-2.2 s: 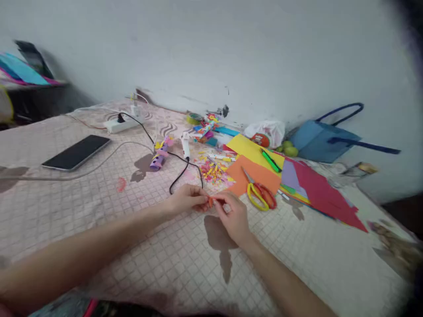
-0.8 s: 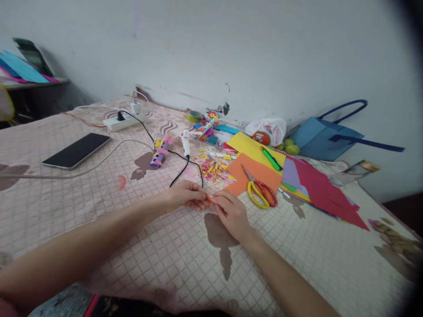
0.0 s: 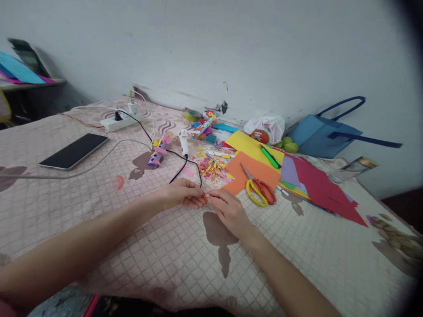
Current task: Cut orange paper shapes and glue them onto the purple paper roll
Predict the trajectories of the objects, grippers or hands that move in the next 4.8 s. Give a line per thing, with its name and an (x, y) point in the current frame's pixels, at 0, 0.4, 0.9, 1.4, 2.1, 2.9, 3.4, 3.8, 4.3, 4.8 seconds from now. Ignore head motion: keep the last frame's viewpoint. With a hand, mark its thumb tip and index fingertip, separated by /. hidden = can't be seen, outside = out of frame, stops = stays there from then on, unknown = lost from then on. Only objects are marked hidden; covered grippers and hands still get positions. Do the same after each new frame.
left hand: (207, 194)/(206, 199) (207, 189)/(207, 198) (210, 201)/(210, 195) (211, 196)/(208, 199) (213, 202)/(209, 203) (211, 198)/(206, 203) (212, 198)/(206, 203) (209, 202)/(202, 203) (209, 198)/(201, 202) (209, 194)/(201, 200)
right hand: (212, 203)/(204, 201) (214, 203)/(205, 200) (214, 195)/(214, 196) (213, 196)/(214, 201) (215, 194)/(215, 203) (214, 193)/(211, 203) (211, 194)/(210, 204) (210, 197)/(209, 204) (209, 198)/(209, 205) (212, 194)/(208, 205)

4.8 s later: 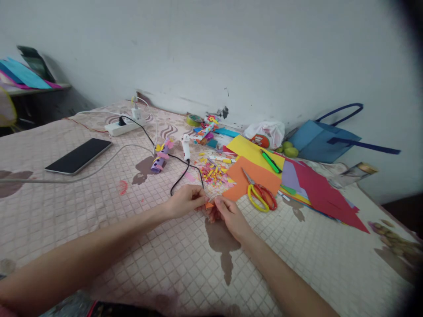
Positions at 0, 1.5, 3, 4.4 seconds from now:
scissors with yellow and red handles: (256, 192) (254, 191) (244, 189) (227, 200)
small orange paper piece: (210, 205) (206, 199) (219, 195) (218, 167)
left hand: (212, 200)/(204, 205) (211, 195)/(205, 198) (221, 192)/(215, 196) (218, 165)/(216, 170)
right hand: (215, 199)/(211, 211) (255, 191)/(263, 195) (225, 193)/(227, 193) (216, 201)/(221, 211)

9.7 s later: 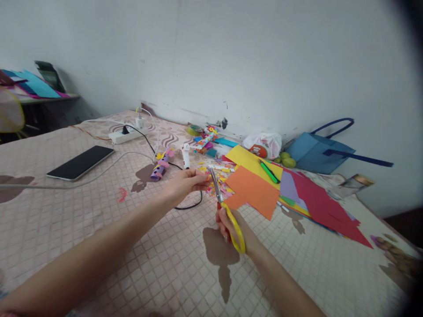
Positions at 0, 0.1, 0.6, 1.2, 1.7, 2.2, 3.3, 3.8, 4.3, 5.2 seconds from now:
scissors with yellow and red handles: (223, 207) (223, 208) (224, 206) (221, 208) (221, 208) (221, 208) (222, 208) (221, 206) (246, 198) (234, 205)
small orange paper piece: (207, 178) (207, 178) (207, 177) (209, 177) (208, 177) (208, 177) (208, 177) (207, 177) (220, 200) (214, 189)
left hand: (210, 177)/(208, 179) (210, 177)/(207, 181) (211, 178)/(207, 181) (211, 176)/(209, 181) (210, 177)/(209, 181) (210, 176)/(208, 181) (209, 176)/(207, 178) (209, 176)/(204, 179) (224, 198)/(218, 200) (217, 185)/(212, 188)
right hand: (219, 209)/(218, 225) (218, 210)/(217, 223) (220, 208)/(217, 221) (215, 212)/(217, 222) (215, 212)/(220, 226) (214, 213)/(221, 224) (215, 213)/(222, 224) (219, 210)/(223, 226) (223, 206)/(224, 202) (224, 205)/(219, 215)

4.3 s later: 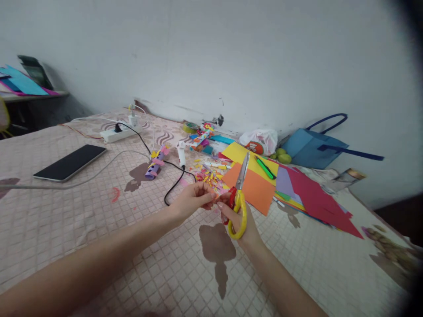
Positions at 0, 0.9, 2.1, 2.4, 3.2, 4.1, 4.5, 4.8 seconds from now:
scissors with yellow and red handles: (238, 195) (226, 202) (253, 190) (255, 196) stops
small orange paper piece: (215, 197) (210, 186) (212, 191) (215, 197) (219, 208) (217, 210) stops
left hand: (219, 195)/(213, 197) (212, 182)/(208, 185) (213, 190)/(211, 194) (216, 196)/(212, 199) (217, 205)/(218, 210) stops
right hand: (218, 203)/(220, 199) (220, 202)/(215, 212) (250, 193)/(258, 189) (244, 189)/(241, 188) (221, 207)/(222, 213) (220, 208)/(220, 214) (219, 210)/(220, 214) (218, 214)/(220, 215)

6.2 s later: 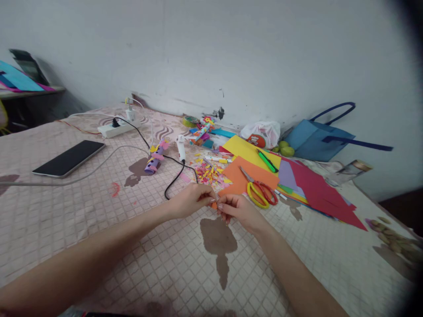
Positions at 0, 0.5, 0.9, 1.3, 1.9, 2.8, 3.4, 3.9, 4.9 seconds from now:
small orange paper piece: (214, 205) (214, 206) (214, 206) (211, 216) hidden hidden hidden hidden hidden
left hand: (214, 200)/(216, 206) (214, 201)/(216, 206) (213, 201)/(214, 206) (214, 201)/(213, 204) (210, 212)/(210, 214) (211, 197)/(210, 193) (213, 187)/(209, 188) (208, 181)/(206, 182) (210, 183)/(207, 185)
right hand: (217, 206)/(218, 209) (217, 206)/(218, 209) (215, 206)/(217, 210) (217, 201)/(219, 206) (220, 198)/(222, 204) (217, 217)/(217, 220) (217, 251)/(214, 250) (222, 185)/(222, 188) (230, 174)/(229, 177)

